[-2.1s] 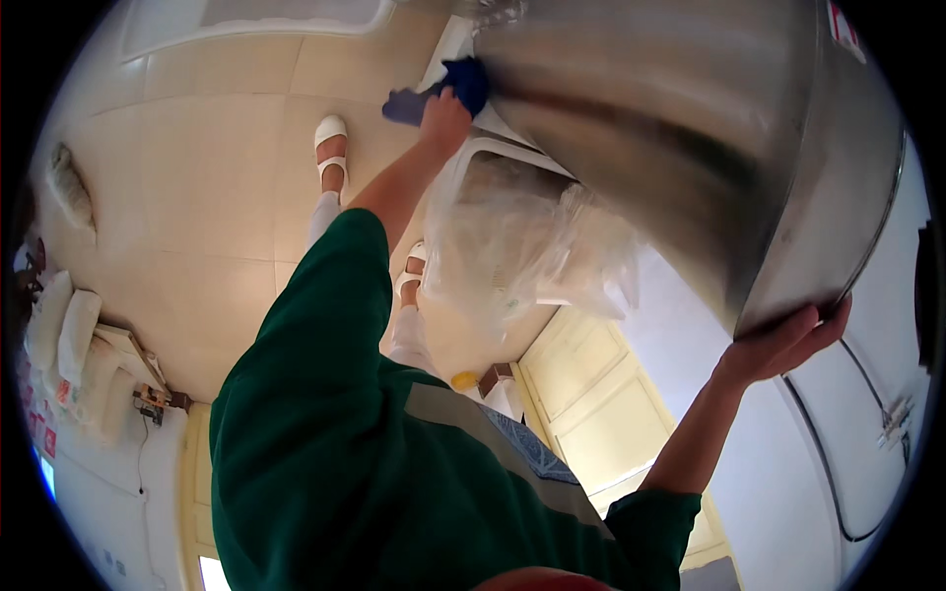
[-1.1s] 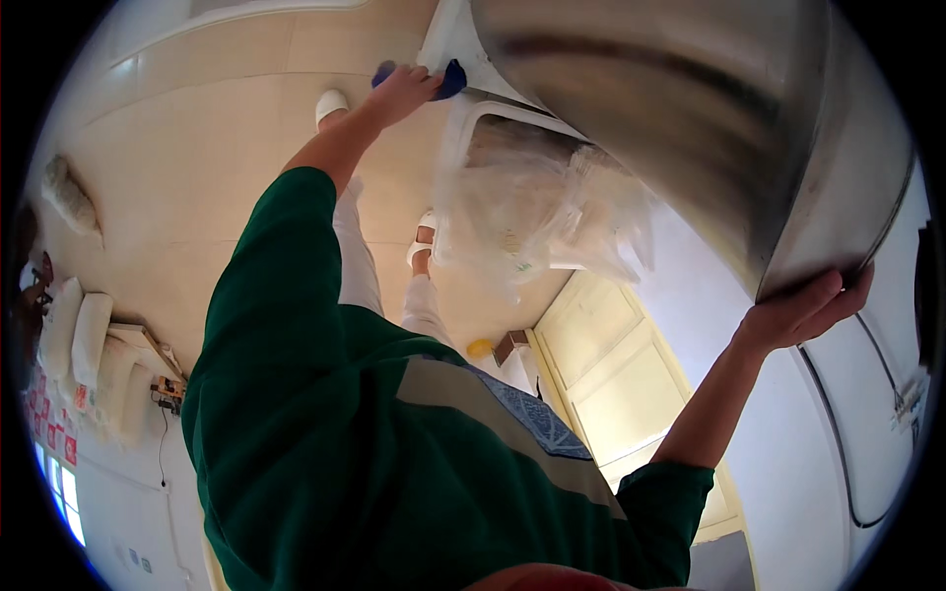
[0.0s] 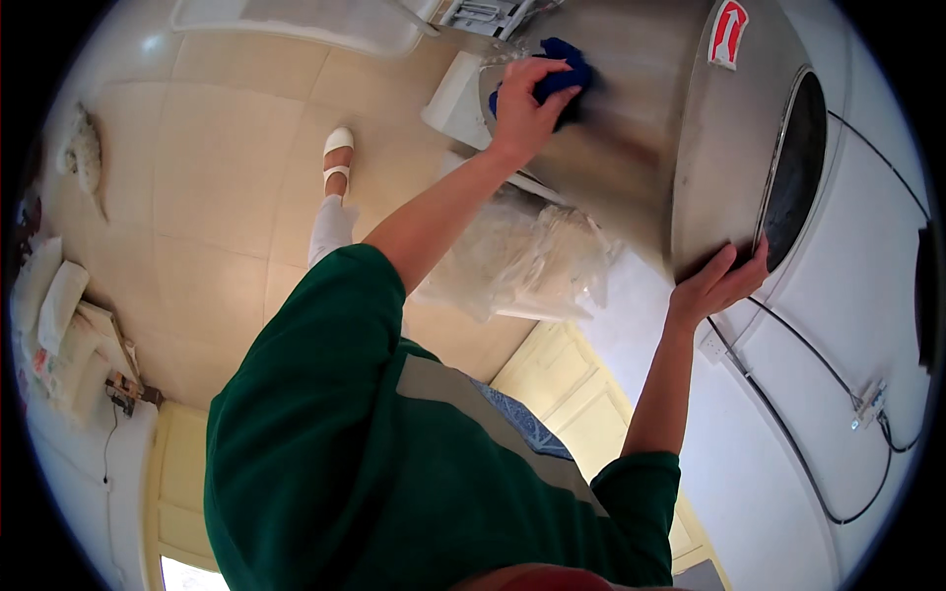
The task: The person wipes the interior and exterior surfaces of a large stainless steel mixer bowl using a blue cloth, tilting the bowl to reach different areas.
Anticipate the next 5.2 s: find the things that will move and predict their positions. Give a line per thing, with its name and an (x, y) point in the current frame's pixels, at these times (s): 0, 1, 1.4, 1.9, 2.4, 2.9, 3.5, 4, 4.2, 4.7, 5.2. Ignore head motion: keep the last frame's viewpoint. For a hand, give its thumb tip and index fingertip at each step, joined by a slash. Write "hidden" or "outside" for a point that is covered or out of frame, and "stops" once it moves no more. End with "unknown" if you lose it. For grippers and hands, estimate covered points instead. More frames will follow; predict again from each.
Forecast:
blue cloth: (559, 77) (531, 74) (653, 174) (642, 172) (635, 141) (507, 84) (488, 96) (475, 106) (469, 139) (454, 118) (446, 121)
left hand: (574, 90)/(564, 69) (540, 59)/(527, 49) (667, 190)/(662, 166) (663, 178)/(655, 149) (638, 169)/(641, 137) (516, 83)/(503, 66) (511, 102)/(496, 78) (470, 125)/(478, 107) (483, 156)/(489, 147) (459, 133)/(467, 128) (461, 140)/(467, 136)
right hand: (735, 247)/(761, 230) (730, 241)/(757, 225) (714, 226)/(751, 215) (711, 217)/(748, 210) (713, 211)/(751, 204) (730, 246)/(758, 232) (744, 263)/(770, 253) (748, 267)/(780, 255) (748, 262)/(780, 253) (752, 266)/(781, 258) (751, 275)/(780, 264)

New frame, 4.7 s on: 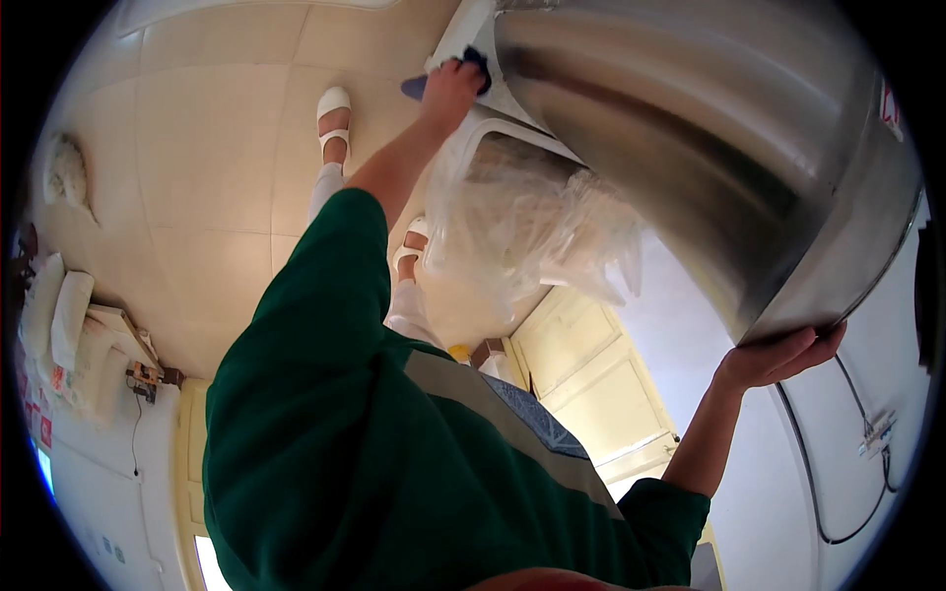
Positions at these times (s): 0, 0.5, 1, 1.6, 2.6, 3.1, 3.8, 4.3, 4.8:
blue cloth: (464, 74) (454, 78) (476, 44) (472, 86) (200, 318) (140, 294) (74, 260) hidden hidden
left hand: (470, 91)/(480, 86) (473, 99)/(481, 95) (470, 57)/(479, 54) (475, 105)/(489, 99) (214, 324)/(197, 306) (210, 347)/(209, 341) (75, 268)/(74, 263) (61, 265)/(64, 264) unknown
right hand: (815, 333)/(842, 314) (810, 340)/(839, 321) (813, 336)/(838, 317) (810, 333)/(839, 315) (779, 264)/(815, 262) (779, 214)/(804, 216) (312, 67)/(323, 59) unknown

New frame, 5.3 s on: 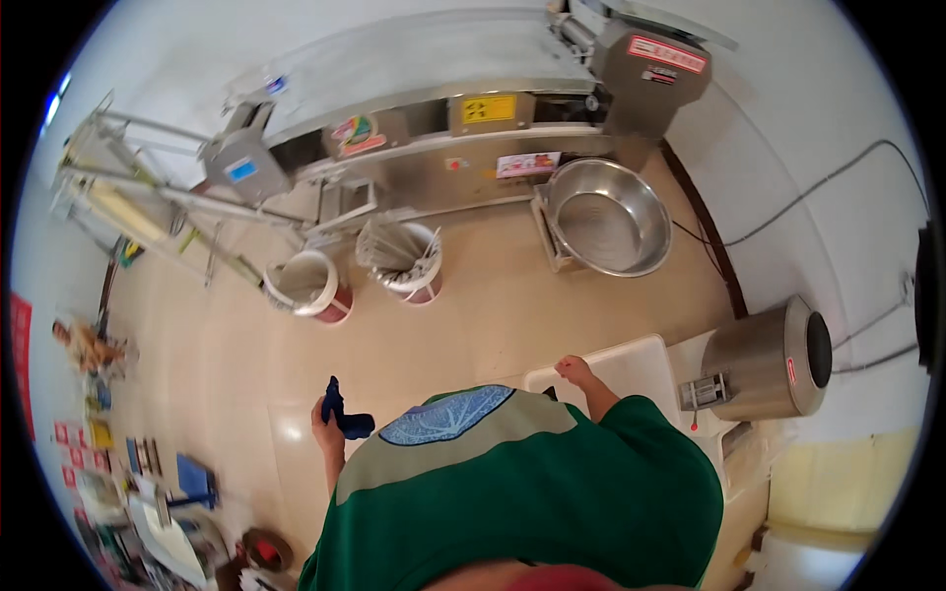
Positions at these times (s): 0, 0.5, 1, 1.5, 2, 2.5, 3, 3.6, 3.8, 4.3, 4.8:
blue cloth: (343, 414) (406, 232) (524, 173) (626, 182) (737, 213) (787, 247) (824, 285) (823, 327) (826, 352) (818, 396) (821, 373)
left hand: (335, 408)/(331, 396) (394, 235)/(417, 218) (523, 165)/(531, 150) (619, 165)/(636, 160) (728, 203)/(746, 201) (790, 240)/(795, 238) (816, 287)/(824, 288) (815, 327)/(825, 332) (820, 350)/(828, 356) (815, 387)/(817, 406) (826, 375)/(827, 387)
right hand: (554, 368)/(558, 373) (567, 399)/(569, 399) (574, 403)/(573, 411) (610, 384)/(605, 389) (641, 386)/(635, 391) (790, 350)/(791, 353) (808, 343)/(804, 350) stops

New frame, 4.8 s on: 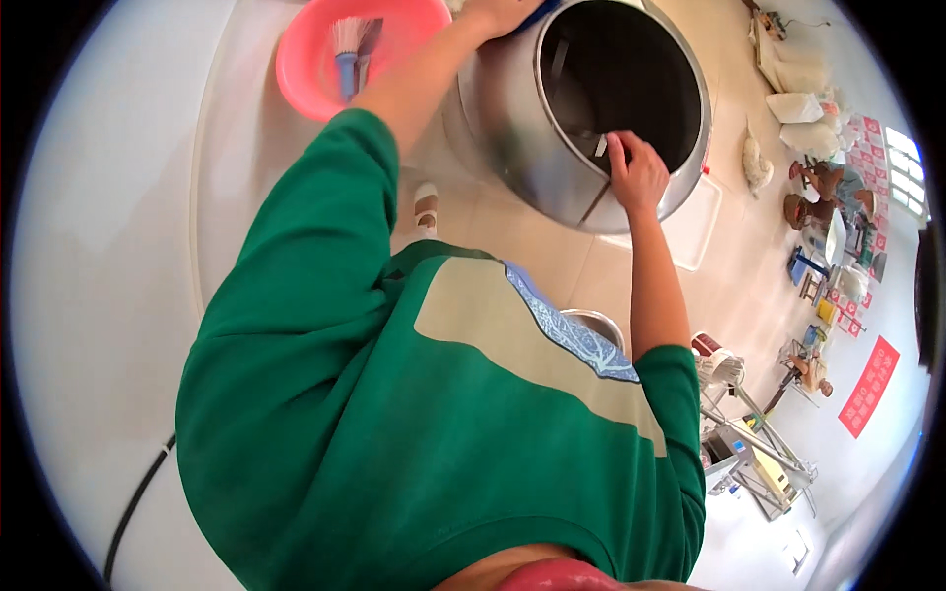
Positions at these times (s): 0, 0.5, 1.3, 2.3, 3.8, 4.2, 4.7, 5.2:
blue cloth: (535, 12) (516, 147) (478, 113) (479, 77) (482, 187) (444, 138) (426, 134) (434, 115)
left hand: outside (547, 183)/(516, 145) (473, 133)/(462, 103) (473, 107)/(472, 75) (480, 187)/(479, 187) (455, 160)/(455, 146) (434, 157)/(435, 141) (434, 129)/(438, 113)
right hand: (614, 138)/(618, 141) (652, 263)/(649, 248) (604, 176)/(618, 147) (617, 192)/(633, 168) (651, 206)/(675, 182) (660, 204)/(683, 184) (651, 197)/(680, 175) (652, 203)/(675, 179)

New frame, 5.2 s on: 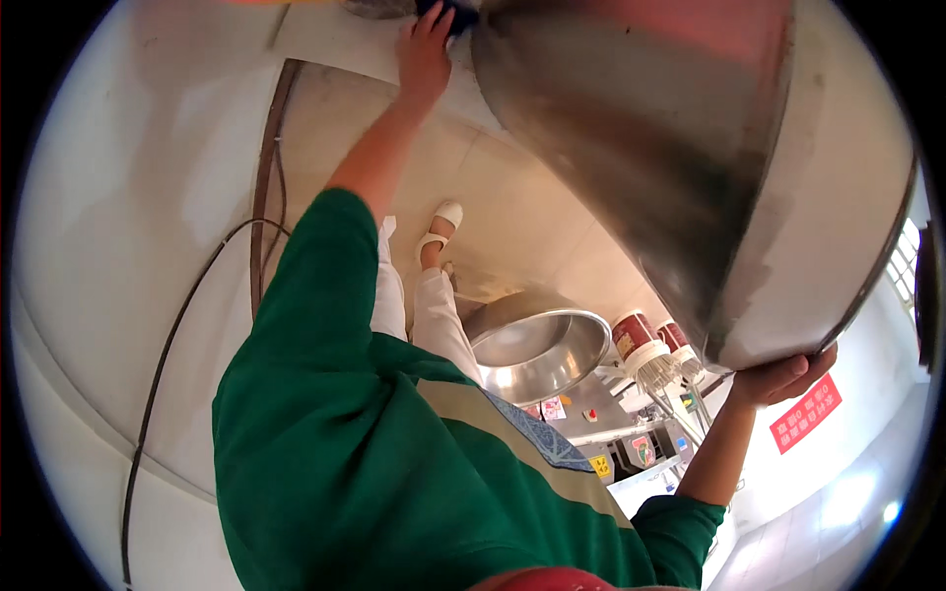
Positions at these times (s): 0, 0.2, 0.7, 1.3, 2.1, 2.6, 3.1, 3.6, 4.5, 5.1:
blue cloth: (448, 15) (449, 50) (456, 93) (471, 179) (644, 418) (765, 334) (845, 234) (692, 238) (772, 302) (676, 270)
left hand: (443, 38)/(455, 14) (450, 87)/(460, 67) (454, 122)/(464, 105) (460, 188)/(467, 170) (672, 426)/(701, 404) (842, 213)/(829, 177) (840, 212)/(804, 176) (855, 213)/(811, 175) (845, 206)/(804, 165) (865, 193)/(818, 140)
right hand: (804, 371)/(825, 320) (811, 372)/(827, 326) (806, 369)/(826, 324) (775, 301)/(800, 282) (662, 421)/(664, 374) (726, 342)/(759, 345) (829, 246)/(846, 240) (675, 235)/(677, 226) (726, 311)/(763, 305) (652, 276)/(669, 265)

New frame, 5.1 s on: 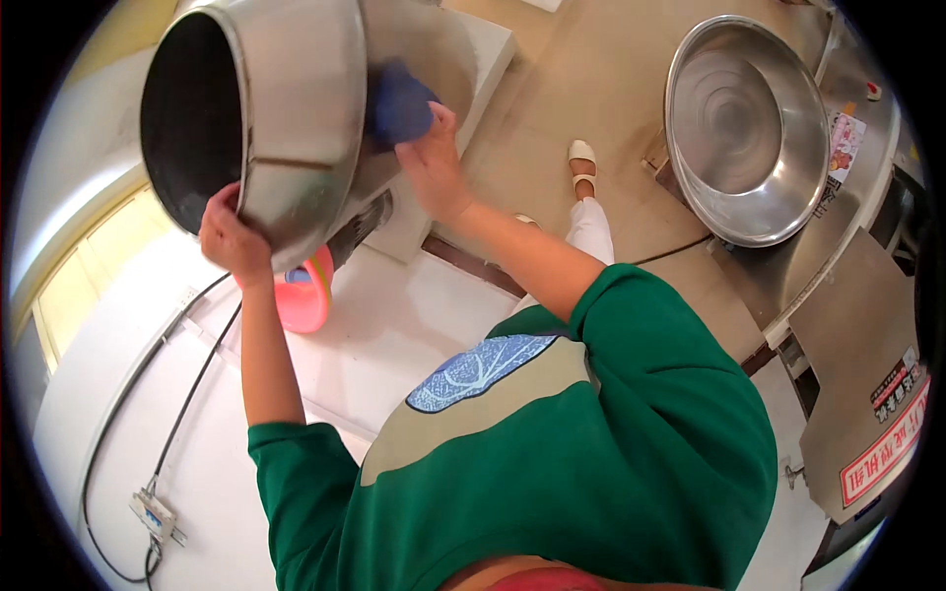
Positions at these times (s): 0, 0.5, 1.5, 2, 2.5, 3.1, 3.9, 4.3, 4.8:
blue cloth: (401, 106) (479, 54) (474, 39) (478, 142) (531, 126) (582, 54) (617, 34) (520, 33) (601, 33)
left hand: (216, 202)/(238, 186) (217, 251)/(227, 244) (241, 278)/(207, 275) (246, 258)/(205, 257) (221, 229)/(244, 213) (224, 200)/(225, 185) (420, 15)/outside outside outside
right hand: (397, 148)/(388, 132) (476, 66)/(475, 60) (492, 44)/(475, 31) (495, 149)/(487, 146) (535, 106)/(520, 110) (614, 30)/(579, 5) (746, 105)/(756, 10) (692, 101)/(668, 64) (665, 73)/(645, 20)

